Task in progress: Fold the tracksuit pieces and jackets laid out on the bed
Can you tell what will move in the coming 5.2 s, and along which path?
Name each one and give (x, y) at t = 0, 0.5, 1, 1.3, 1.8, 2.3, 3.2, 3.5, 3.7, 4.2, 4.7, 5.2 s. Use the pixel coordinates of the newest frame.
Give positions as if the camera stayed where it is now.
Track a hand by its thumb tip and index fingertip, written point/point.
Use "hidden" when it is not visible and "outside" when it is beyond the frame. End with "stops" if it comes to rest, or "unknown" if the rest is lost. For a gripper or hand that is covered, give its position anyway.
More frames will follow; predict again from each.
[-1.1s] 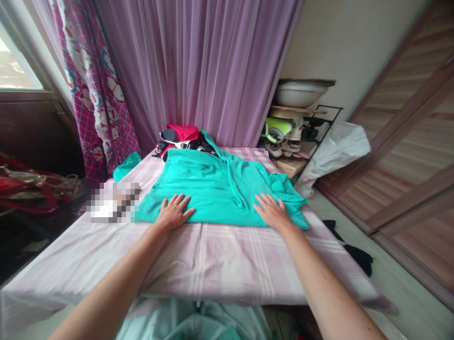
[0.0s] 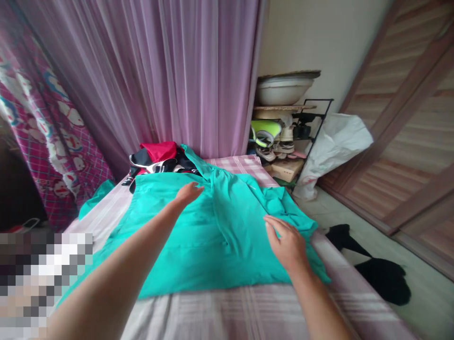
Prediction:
teal tracksuit jacket: (209, 227) (209, 225) (205, 225) (205, 224) (204, 227) (200, 231) stops
left hand: (202, 188)/(198, 187) (208, 176)/(207, 168) (209, 212)/(212, 202) (227, 270)/(231, 249) (228, 270)/(229, 243) (147, 272)/(150, 248) (109, 282)/(116, 264) (107, 286)/(115, 266) (105, 288)/(114, 266) (99, 293)/(91, 268) (94, 298)/(82, 274) (95, 298)/(88, 273)
right hand: (267, 224)/(259, 219) (282, 221)/(276, 220) (268, 228)/(264, 225) (246, 240)/(243, 228) (244, 238)/(241, 226) (237, 244)/(237, 230) (249, 258)/(245, 250) (248, 261)/(244, 250) (247, 264)/(243, 251) (245, 271)/(243, 250) (245, 271)/(243, 251) (247, 268)/(243, 251)

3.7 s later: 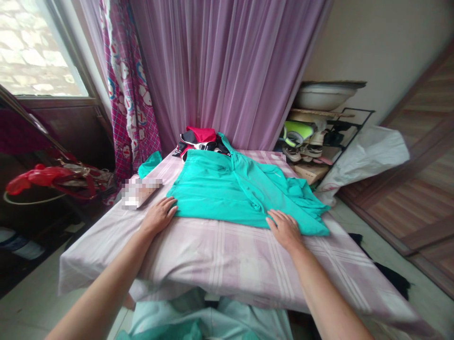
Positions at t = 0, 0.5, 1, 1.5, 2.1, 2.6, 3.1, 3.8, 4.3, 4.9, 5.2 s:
left hand: (177, 207)/(177, 200) (173, 210)/(165, 197) (170, 211)/(160, 198) (170, 212)/(163, 199) (169, 215)/(163, 203) (170, 213)/(164, 201) (173, 214)/(166, 201) (170, 202)/(163, 202) (163, 204)/(158, 203) (194, 206)/(192, 196) (195, 208)/(193, 197)
right hand: (268, 219)/(265, 213) (266, 222)/(265, 212) (267, 221)/(266, 212) (268, 221)/(265, 213) (268, 223)/(266, 214) (269, 221)/(266, 213) (270, 219)/(267, 211) (280, 226)/(271, 216) (281, 225)/(271, 220) (268, 208)/(267, 199) (276, 214)/(275, 206)

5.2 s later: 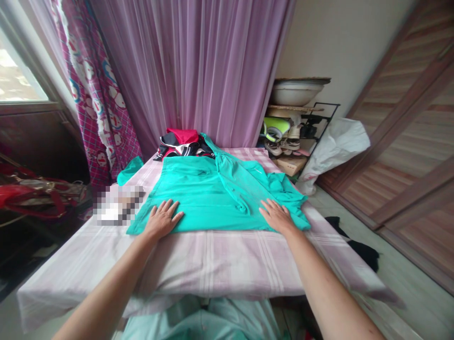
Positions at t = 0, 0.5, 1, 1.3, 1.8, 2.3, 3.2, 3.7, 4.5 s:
left hand: (180, 214)/(177, 202) (180, 214)/(177, 203) (181, 214)/(178, 203) (180, 215)/(178, 203) (196, 181)/(193, 179) (222, 165)/(220, 166) (230, 220)/(233, 209) (231, 225)/(232, 212) (208, 218)/(209, 205)
right hand: (261, 209)/(260, 202) (286, 204)/(281, 204) (285, 202)/(285, 200) (283, 203)/(285, 203) (285, 203)/(285, 204) (287, 208)/(285, 207) (280, 200)/(280, 195) (270, 213)/(267, 204) (245, 211)/(244, 203)

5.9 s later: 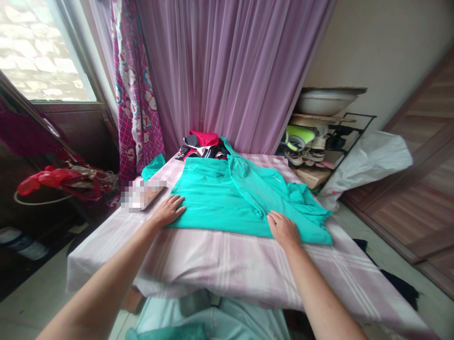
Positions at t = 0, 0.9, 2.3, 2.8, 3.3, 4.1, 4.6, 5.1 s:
left hand: (184, 208)/(185, 199) (185, 208)/(185, 200) (184, 196)/(182, 195) (180, 191)/(175, 190) (176, 189)/(174, 186) (210, 174)/(204, 166) (222, 168)/(222, 167) (260, 182)/(264, 183)
right hand: (269, 217)/(265, 215) (278, 211)/(274, 210) (297, 195)/(304, 191) (283, 198)/(286, 197) (283, 198)/(285, 197) (284, 203)/(286, 201) (283, 200)/(285, 198) (281, 199)/(284, 197)

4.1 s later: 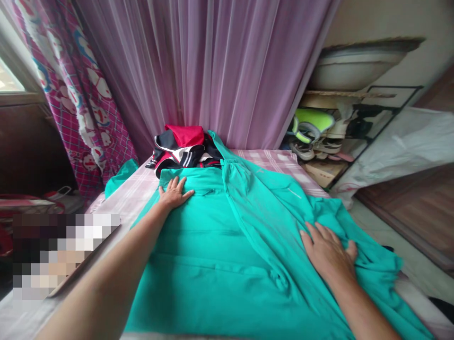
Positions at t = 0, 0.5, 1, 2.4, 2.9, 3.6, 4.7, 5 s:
teal tracksuit jacket: (241, 236) (238, 239) (239, 235) (241, 242) stops
left hand: (193, 191)/(185, 178) (209, 184)/(209, 180) (266, 199)/(271, 199) (137, 252)/(147, 247) (119, 296)/(140, 282) (136, 258)/(143, 243) (124, 258)/(132, 244) (127, 258)/(125, 254)
right hand: (305, 234)/(305, 226) (304, 232)/(304, 223) (302, 231)/(304, 223) (371, 305)/(344, 286) (374, 308)/(342, 290) (245, 269)/(240, 241) (237, 268)/(236, 244) (237, 267)/(237, 244)

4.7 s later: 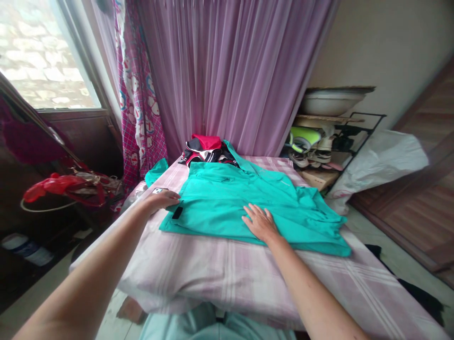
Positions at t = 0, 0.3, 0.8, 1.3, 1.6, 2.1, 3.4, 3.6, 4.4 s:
left hand: (181, 202)/(180, 200) (180, 204)/(177, 204) (184, 201)/(184, 203) (175, 213)/(181, 208) (176, 217)/(181, 213) (175, 206)/(175, 205) (204, 214)/(201, 202) (204, 214)/(202, 202) (200, 219)/(200, 216)
right hand: (243, 217)/(243, 207) (243, 217)/(244, 207) (244, 217)/(244, 208) (244, 218)/(244, 208) (244, 217)/(244, 208) (244, 217)/(244, 208) (232, 216)/(233, 206) (244, 218)/(244, 208) (319, 248)/(300, 236)

